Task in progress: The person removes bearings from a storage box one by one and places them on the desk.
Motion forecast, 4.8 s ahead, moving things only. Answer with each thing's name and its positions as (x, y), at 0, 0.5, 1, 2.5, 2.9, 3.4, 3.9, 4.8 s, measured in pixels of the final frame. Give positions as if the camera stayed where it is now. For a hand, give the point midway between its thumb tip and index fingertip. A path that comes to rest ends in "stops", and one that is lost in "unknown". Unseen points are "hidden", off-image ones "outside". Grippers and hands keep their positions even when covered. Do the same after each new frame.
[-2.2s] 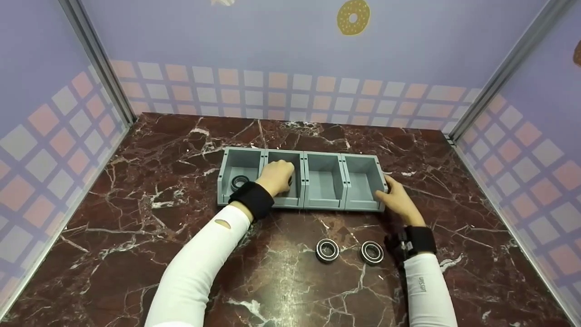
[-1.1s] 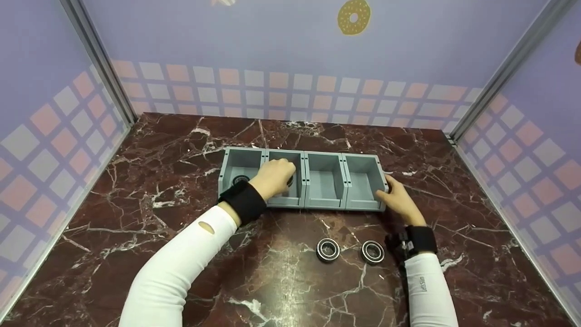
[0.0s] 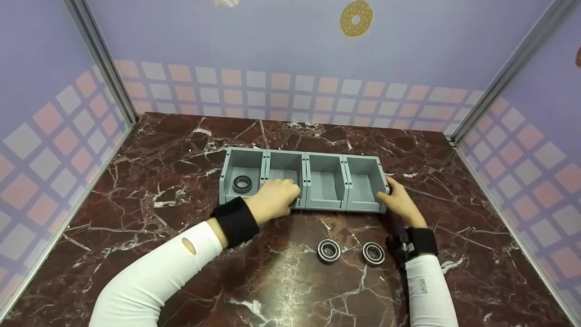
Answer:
black and silver ring bearing: (293, 202) (293, 215) (292, 225) (286, 250) stops
left hand: (282, 201) (282, 215) (281, 223) (278, 247) (277, 249) (278, 250) (279, 250) (279, 244)

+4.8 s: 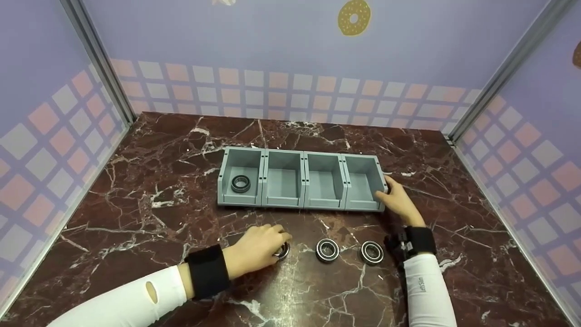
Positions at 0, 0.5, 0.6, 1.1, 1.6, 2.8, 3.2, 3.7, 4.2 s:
left hand: (278, 244) (275, 236) (275, 234) (271, 220) (262, 206) (249, 182) (249, 179) (250, 176) (250, 174)

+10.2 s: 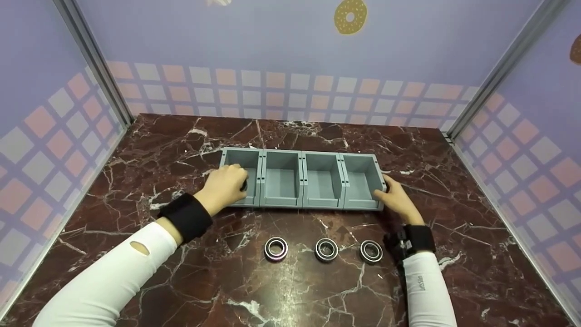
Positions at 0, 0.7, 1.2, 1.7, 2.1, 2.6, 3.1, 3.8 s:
black ring bearing: (243, 185) (241, 196) (238, 208) (237, 220) (237, 230) (237, 239) (237, 246) (236, 249)
left hand: (236, 187) (233, 199) (232, 209) (234, 222) (232, 232) (231, 242) (233, 248) (236, 246)

